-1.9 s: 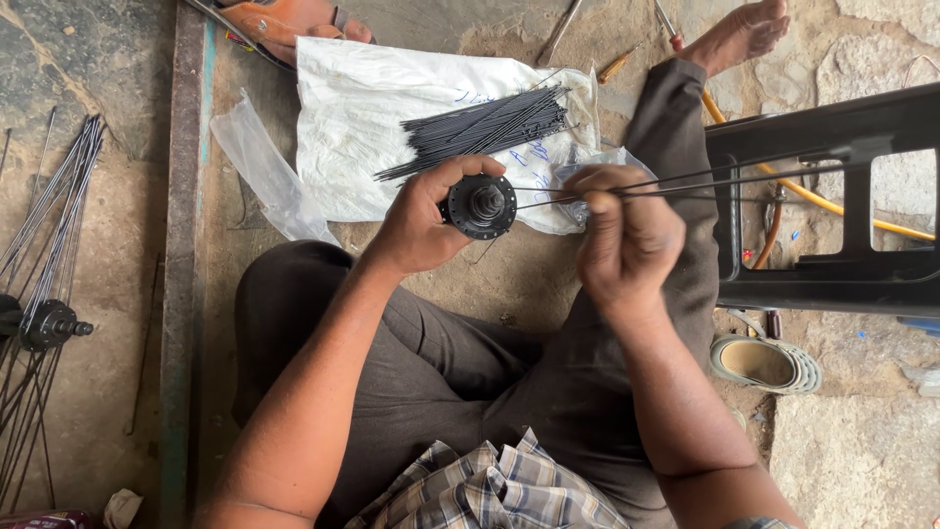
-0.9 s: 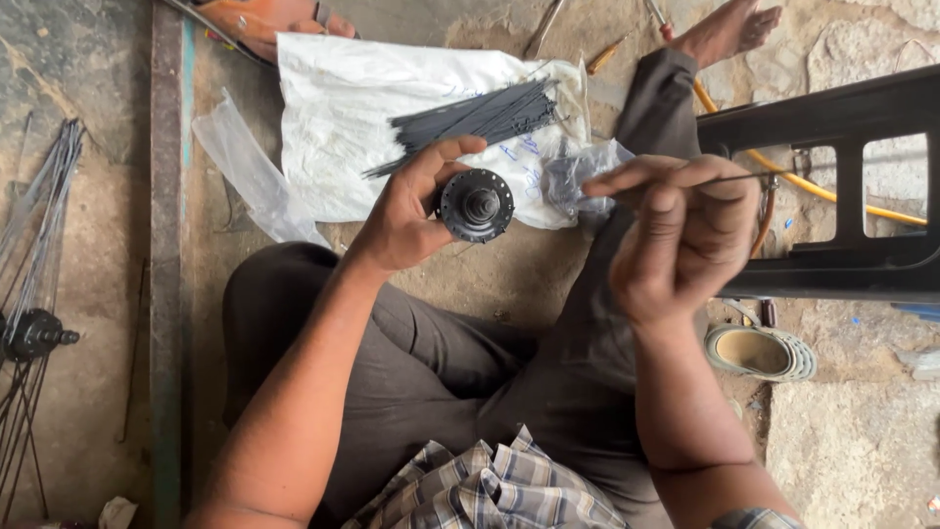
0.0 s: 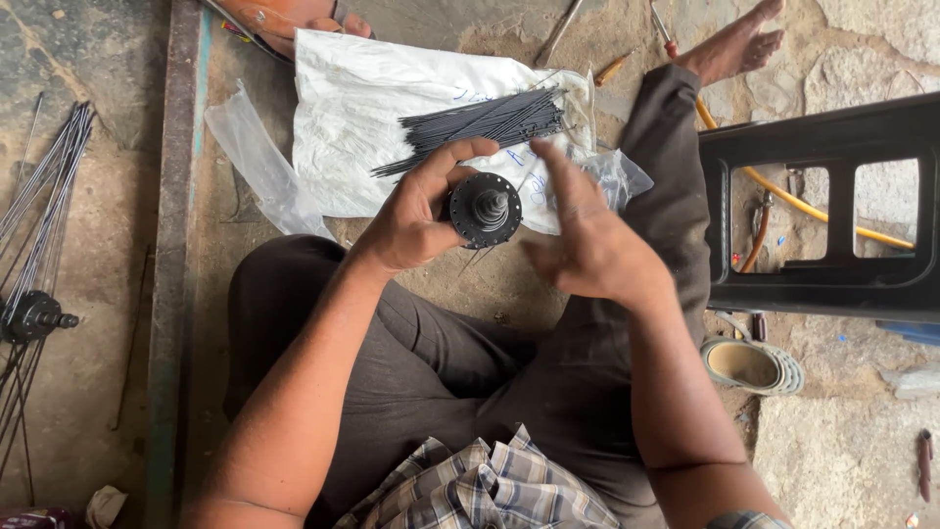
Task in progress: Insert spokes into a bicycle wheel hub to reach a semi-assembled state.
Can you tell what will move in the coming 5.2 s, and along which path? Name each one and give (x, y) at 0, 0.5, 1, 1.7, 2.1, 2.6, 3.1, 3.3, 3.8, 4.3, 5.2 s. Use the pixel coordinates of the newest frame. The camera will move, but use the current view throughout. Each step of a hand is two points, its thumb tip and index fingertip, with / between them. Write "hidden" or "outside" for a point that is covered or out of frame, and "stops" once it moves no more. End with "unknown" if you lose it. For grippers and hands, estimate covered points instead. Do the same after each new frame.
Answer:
black bicycle wheel hub: (483, 209) (549, 186) (545, 132) (483, 119) (494, 120) (496, 139) (492, 143) (493, 144) (495, 151) (503, 165) (497, 154)
small bunch of black spokes: hidden hidden hidden hidden (574, 145) (621, 94) (722, 129) (714, 168) (720, 170) (712, 138) (672, 121)
left hand: (481, 233)/(493, 149) (549, 222)/(577, 139) (587, 134)/(580, 108) (517, 117)/(514, 96) (521, 123)/(528, 112) (528, 130)/(532, 117) (526, 138)/(535, 125) (527, 142)/(536, 125) (531, 153)/(539, 138) (539, 174)/(547, 158) (522, 149)/(535, 132)
right hand: (537, 238)/(544, 137) (500, 223)/(526, 154) (568, 156)/(564, 132) (493, 126)/(488, 112) (574, 137)/(559, 141) (604, 121)/(600, 97) (752, 96)/(750, 94) (815, 155)/(836, 120) (763, 154)/(776, 154) (744, 109)/(757, 114) (658, 120)/(644, 131)

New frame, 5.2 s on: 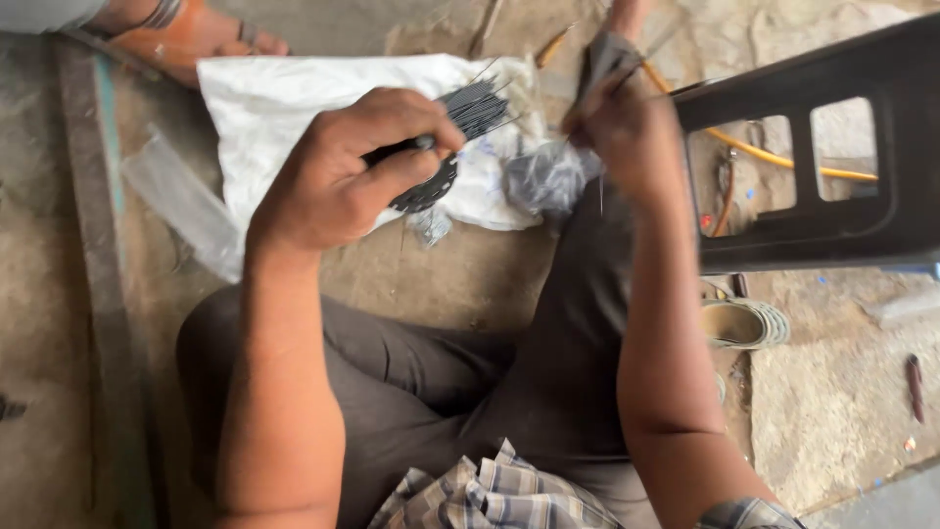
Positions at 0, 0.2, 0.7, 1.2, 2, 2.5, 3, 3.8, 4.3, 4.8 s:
black bicycle wheel hub: (416, 170) (415, 166) (419, 171) (425, 172) (432, 166) (434, 164) (431, 171) (428, 165) (428, 166) (419, 166)
small bunch of black spokes: (609, 88) (641, 104) (653, 108) (652, 112) (604, 110) (577, 109) (591, 108) (617, 105) (597, 112) hidden
left hand: (441, 161)/(452, 140) (441, 166)/(448, 145) (445, 177)/(458, 155) (455, 177)/(467, 157) (465, 165)/(474, 147) (466, 161)/(473, 144) (468, 165)/(471, 144) (458, 159)/(465, 144) (464, 161)/(470, 144) (449, 155)/(454, 147)
right hand: (595, 90)/(583, 104) (710, 56)/(719, 61) (692, 86)/(707, 87) (676, 91)/(695, 94) (580, 128)/(579, 118) (555, 104)/(571, 104) (466, 168)/(476, 134) (608, 98)/(602, 94) (562, 115)/(565, 113) (530, 101)/(531, 67)

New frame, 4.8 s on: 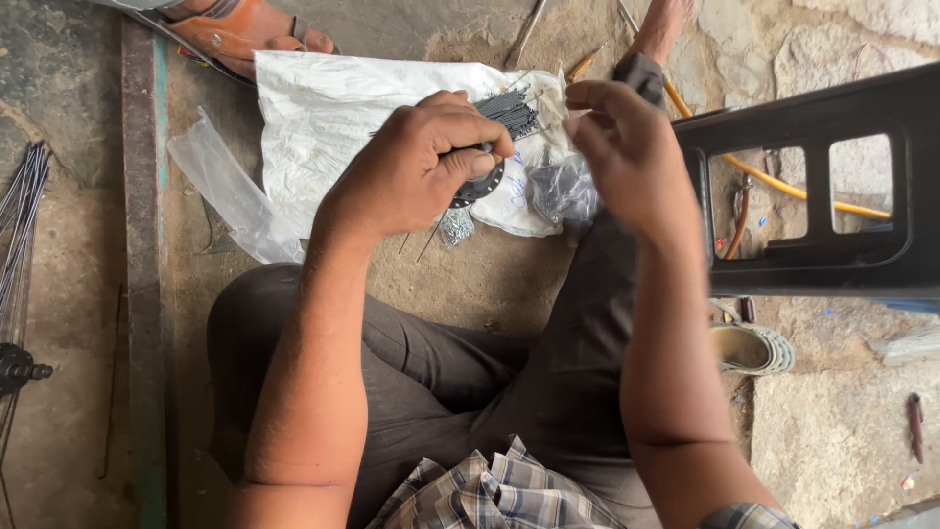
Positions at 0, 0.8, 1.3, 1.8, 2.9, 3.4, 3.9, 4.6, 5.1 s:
black bicycle wheel hub: (468, 168) (424, 159) (443, 161) stops
small bunch of black spokes: hidden (539, 119) (694, 162) (700, 179) hidden (647, 144) (615, 142) (652, 173) (627, 165)
left hand: (497, 161)/(503, 154) (449, 144)/(459, 130) (469, 149)/(480, 134) (470, 151)/(477, 136) (467, 143)/(476, 131) (459, 142)/(471, 124) (459, 148)/(470, 132) stops
right hand: (571, 121)/(574, 89) (543, 120)/(543, 112) (849, 145)/(851, 124) (870, 182)/(871, 141) (750, 63)/(732, 53) (732, 112)/(731, 104) (692, 90)/(699, 63) (727, 141)/(737, 119) (686, 126)/(692, 116)

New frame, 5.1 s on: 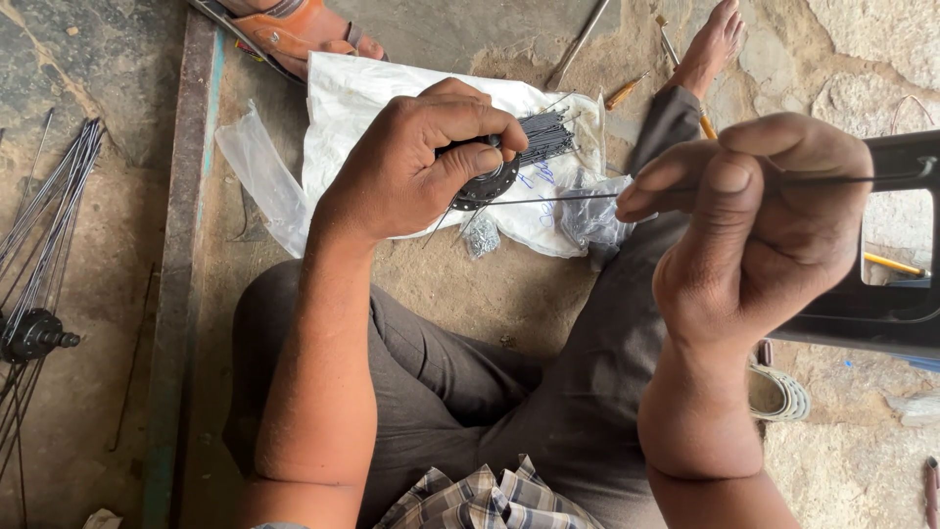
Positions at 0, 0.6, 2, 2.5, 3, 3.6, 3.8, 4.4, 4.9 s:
black bicycle wheel hub: (479, 169) (474, 135) (442, 113) (446, 116) (451, 125) stops
small bunch of black spokes: hidden hidden (868, 143) (479, 388) (728, 61) (729, 158) (745, 157) (721, 144) (716, 142)
left hand: (505, 163)/(520, 145) (516, 119)/(500, 84) (474, 83)/(456, 58) (483, 90)/(464, 61) (489, 103)/(473, 78) (496, 104)/(478, 78) (499, 103)/(478, 74) (498, 97)/(477, 70) (501, 106)/(480, 77)
right hand: (742, 157)/(746, 148) (519, 142)/(527, 167) (825, 142)/(822, 105) (546, 367)/(560, 363) (832, 50)/(849, 33) (930, 114)/(885, 94) (919, 128)/(893, 92) (846, 135)/(879, 117) (801, 119)/(826, 112)

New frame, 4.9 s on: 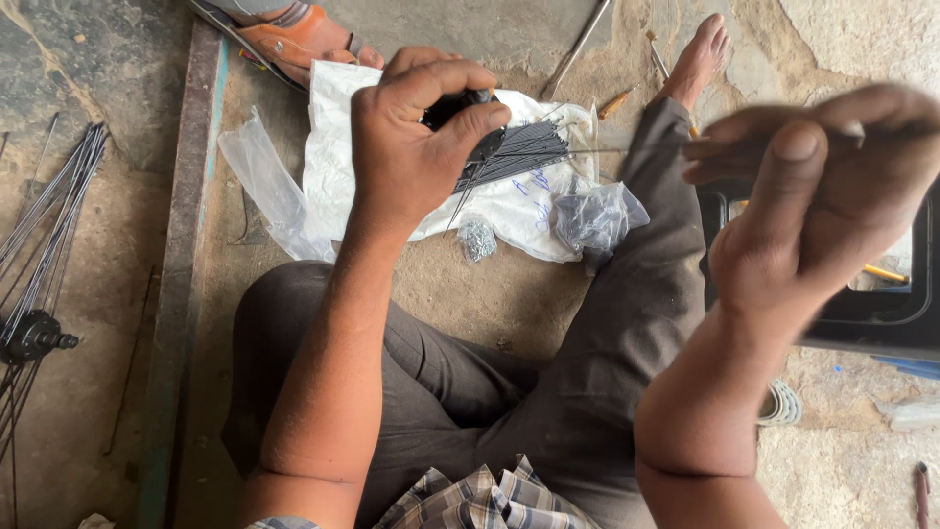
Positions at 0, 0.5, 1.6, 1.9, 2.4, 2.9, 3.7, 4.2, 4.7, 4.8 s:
black bicycle wheel hub: (464, 125) (473, 123) (501, 150) (502, 152) (505, 148) (502, 153) (504, 159) (496, 155) stops
small bunch of black spokes: (720, 144) hidden (604, 124) (700, 180) (710, 175) (721, 149) (733, 146) (730, 152) (723, 151) (708, 141)
left hand: (510, 108)/(490, 79) (518, 108)/(497, 74) (550, 146)/(531, 117) (552, 149)/(535, 116) (554, 147)/(536, 112) (550, 151)/(536, 122) (550, 157)/(537, 129) (542, 153)/(531, 121) stops
right hand: (802, 123)/(825, 116) (654, 123)/(700, 54) (637, 118)/(679, 36) (746, 144)/(807, 73) (805, 150)/(825, 143) (826, 113)/(839, 95) (847, 101)/(868, 74) (864, 118)/(879, 87) (836, 117)/(864, 85) (819, 100)/(835, 75)

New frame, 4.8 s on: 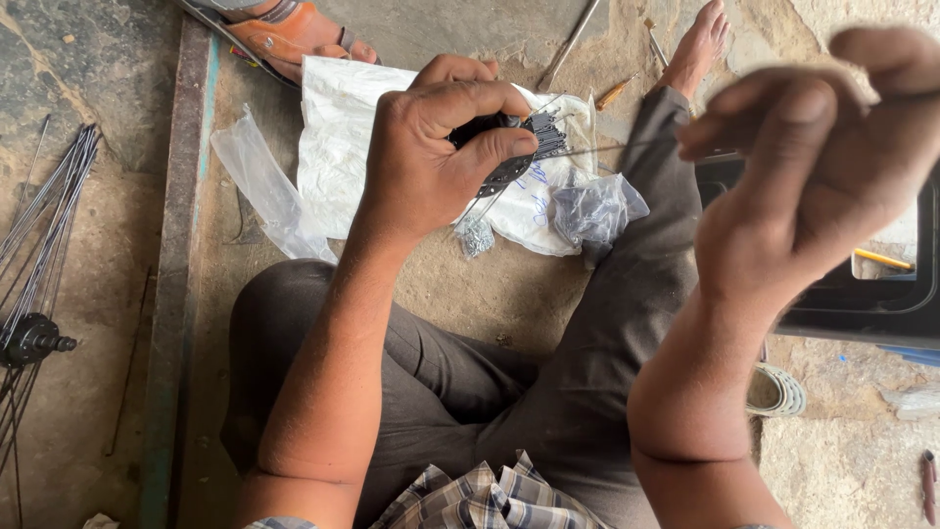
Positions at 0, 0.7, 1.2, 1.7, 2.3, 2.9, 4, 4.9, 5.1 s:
black bicycle wheel hub: (489, 150) (477, 144) (477, 146) (472, 141) (473, 142) (479, 144) (471, 146) (461, 141) (460, 131)
small bunch of black spokes: hidden hidden (570, 137) (720, 140) (694, 144) (685, 152) hidden hidden hidden
small bunch of black spokes: hidden hidden hidden hidden hidden hidden hidden (648, 94) (702, 123)
left hand: (540, 147)/(526, 114) (520, 135)/(504, 105) (522, 136)/(509, 110) (520, 129)/(501, 102) (525, 138)/(505, 107) (532, 141)/(510, 106) (521, 137)/(500, 108) (507, 125)/(486, 96) (507, 122)/(486, 92)
right hand: (818, 87)/(834, 62) (521, 150)/(523, 162) (550, 137)/(541, 140) (779, 114)/(806, 92) (764, 130)/(821, 95) (660, 137)/(655, 139) (547, 131)/(541, 127) (655, 77)/(658, 73) (830, 81)/(840, 67)

